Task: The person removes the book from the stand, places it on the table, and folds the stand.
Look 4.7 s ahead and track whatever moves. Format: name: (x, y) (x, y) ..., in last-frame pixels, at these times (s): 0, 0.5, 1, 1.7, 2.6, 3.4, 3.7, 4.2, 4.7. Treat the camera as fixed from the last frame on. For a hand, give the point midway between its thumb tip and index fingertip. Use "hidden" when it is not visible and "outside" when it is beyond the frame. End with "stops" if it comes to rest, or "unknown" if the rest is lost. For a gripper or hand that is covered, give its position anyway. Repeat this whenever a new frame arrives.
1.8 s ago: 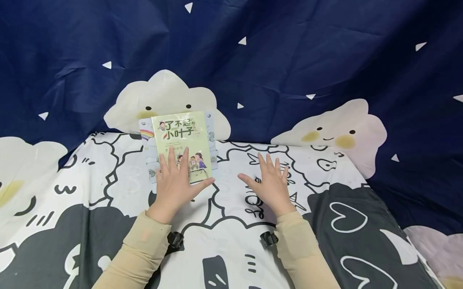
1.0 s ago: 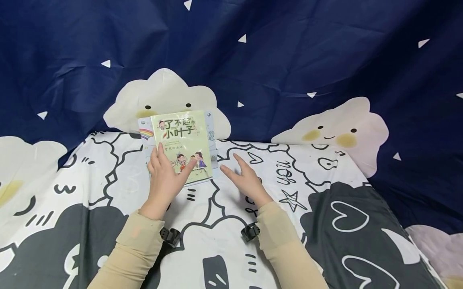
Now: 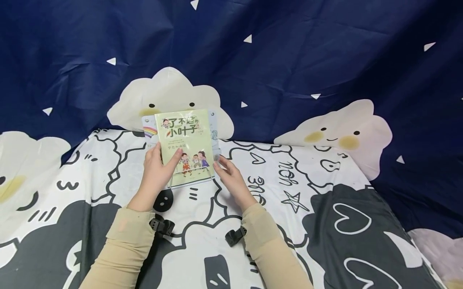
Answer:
light green children's book: (185, 148) (185, 147) (189, 146) (190, 141) (190, 138) (194, 136) (193, 133) (196, 135) (201, 136)
left hand: (175, 145) (175, 145) (175, 144) (181, 144) (179, 142) (182, 142) (183, 142) (182, 146) (186, 145)
right hand: (222, 159) (218, 164) (218, 163) (223, 159) (224, 157) (226, 154) (227, 152) stops

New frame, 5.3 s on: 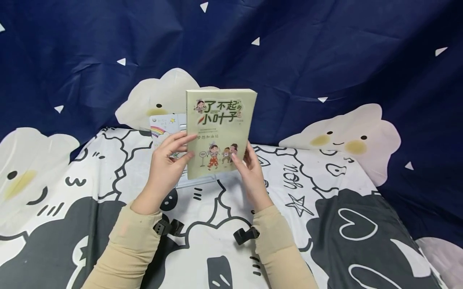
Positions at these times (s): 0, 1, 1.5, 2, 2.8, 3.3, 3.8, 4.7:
light green children's book: (219, 134) (229, 143) (243, 157) (253, 173) (252, 186) (253, 189) (254, 193) (252, 194)
left hand: (200, 145) (207, 146) (220, 156) (232, 169) (235, 182) (236, 187) (236, 192) (238, 192)
right hand: (244, 146) (257, 146) (266, 159) (273, 174) (272, 188) (272, 191) stops

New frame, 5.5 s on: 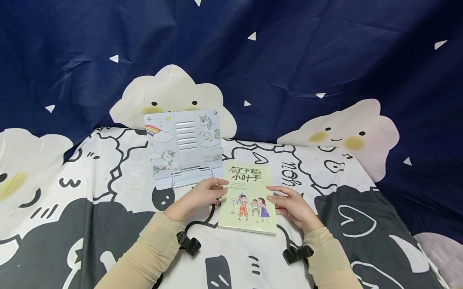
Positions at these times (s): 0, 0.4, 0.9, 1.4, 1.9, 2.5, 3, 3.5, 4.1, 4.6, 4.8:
light blue unicorn book stand: (184, 148) (184, 148) (184, 148) (184, 148) (184, 148) (184, 148) (184, 148) (185, 147) (184, 146) (191, 151) (192, 154)
left hand: (234, 187) (234, 188) (234, 186) (225, 171) (199, 149) (159, 136) (163, 143) (174, 149) (169, 147) stops
right hand: (273, 193) (276, 192) (277, 192) (278, 188) (276, 182) (257, 150) (241, 142) (231, 146) (229, 150) (228, 163) (226, 167)

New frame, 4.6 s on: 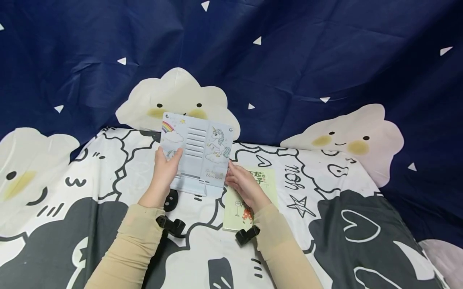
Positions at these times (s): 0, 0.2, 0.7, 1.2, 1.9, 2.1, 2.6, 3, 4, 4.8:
light blue unicorn book stand: (195, 153) (197, 156) (200, 157) (201, 157) (201, 157) (200, 158) (200, 159) (203, 161) (202, 165) (190, 164)
left hand: (174, 148) (175, 146) (181, 148) (210, 159) (212, 160) (211, 158) (213, 162) (214, 164) (208, 148) (170, 136)
right hand: (231, 165) (229, 169) (229, 173) (231, 165) (227, 173) (218, 185) (203, 199) (193, 202) (200, 192) (215, 175)

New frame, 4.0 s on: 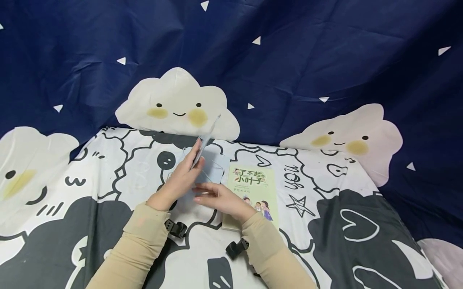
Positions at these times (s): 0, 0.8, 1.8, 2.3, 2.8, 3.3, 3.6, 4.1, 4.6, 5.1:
light blue unicorn book stand: (202, 165) (189, 164) (187, 164) (189, 163) (195, 166) (204, 165) (204, 165) (205, 165) (200, 167) (198, 169)
left hand: (208, 148) (169, 135) (158, 132) (169, 135) (194, 143) (216, 154) (227, 167) (233, 176) (228, 181) (225, 188)
right hand: (200, 191) (215, 175) (210, 190) (217, 189) (225, 187) (228, 184) (237, 165) (234, 168) (231, 173) (228, 182)

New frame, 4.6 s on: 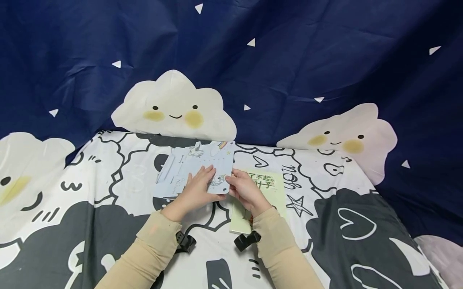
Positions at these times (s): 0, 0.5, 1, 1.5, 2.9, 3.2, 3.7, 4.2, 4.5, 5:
left hand: (225, 182) (222, 189) (223, 192) (215, 169) (172, 162) (174, 162) (180, 169) (182, 174) (181, 174) (185, 162)
right hand: (228, 174) (225, 183) (232, 178) (235, 176) (232, 181) stops

